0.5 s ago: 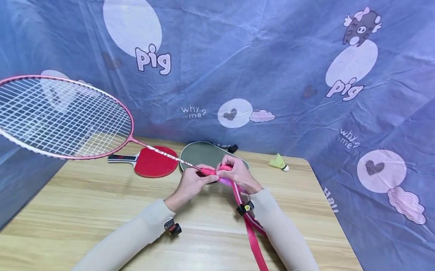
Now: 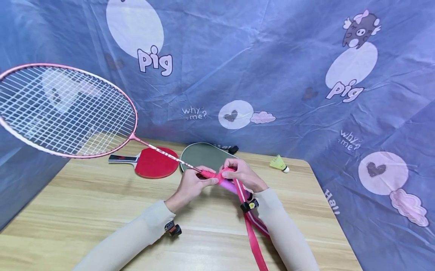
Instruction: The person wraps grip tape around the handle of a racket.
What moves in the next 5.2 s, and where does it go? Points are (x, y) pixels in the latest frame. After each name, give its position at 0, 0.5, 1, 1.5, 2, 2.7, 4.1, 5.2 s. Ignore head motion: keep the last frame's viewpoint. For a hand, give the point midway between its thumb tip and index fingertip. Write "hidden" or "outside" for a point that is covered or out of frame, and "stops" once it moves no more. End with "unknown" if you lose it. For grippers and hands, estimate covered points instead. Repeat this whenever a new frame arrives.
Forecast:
pink and white badminton racket: (133, 136) (135, 133) (134, 134) (127, 139) (128, 141) (133, 138) (160, 138) (154, 141)
pink grip tape: (243, 196) (246, 193) (249, 196) (247, 196) (247, 195) (247, 192) (265, 196) (261, 197)
left hand: (221, 177) (222, 178) (221, 176) (222, 173) (221, 176) (222, 175) (243, 185) (240, 182)
right hand: (228, 175) (228, 172) (227, 171) (226, 172) (230, 173) (230, 173) (251, 183) (247, 179)

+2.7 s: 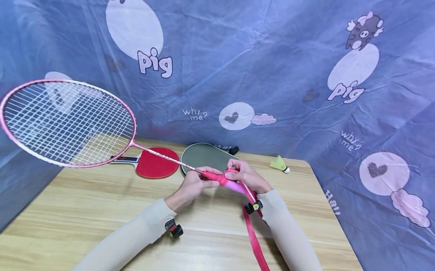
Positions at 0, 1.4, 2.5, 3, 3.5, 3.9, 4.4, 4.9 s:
pink and white badminton racket: (133, 143) (161, 142) (155, 145) (157, 147) (158, 144) (165, 141) (164, 135) (158, 137)
pink grip tape: (249, 196) (268, 199) (264, 200) (264, 202) (265, 201) (272, 200) (270, 199) (271, 196)
left hand: (224, 179) (245, 188) (243, 185) (247, 182) (246, 185) (249, 191) (247, 190) (244, 187)
right hand: (232, 176) (254, 187) (249, 181) (248, 184) (248, 184) (258, 187) (254, 185) (251, 181)

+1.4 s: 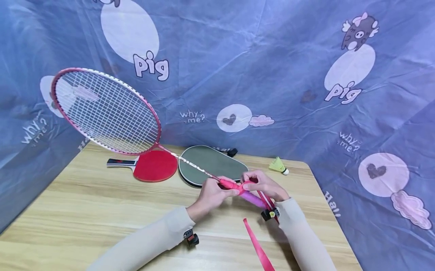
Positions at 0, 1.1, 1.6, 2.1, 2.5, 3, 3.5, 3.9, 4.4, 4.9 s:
pink and white badminton racket: (158, 145) (152, 148) (153, 150) (155, 147) (161, 144) (161, 138) (155, 140) (153, 141) (149, 140) (150, 139)
left hand: (243, 190) (241, 188) (245, 185) (244, 187) (247, 193) (245, 193) (242, 189) (242, 190) (239, 187) (241, 180)
right hand: (252, 189) (247, 184) (247, 186) (246, 186) (256, 189) (252, 187) (249, 183) (253, 186) (245, 181) (246, 178)

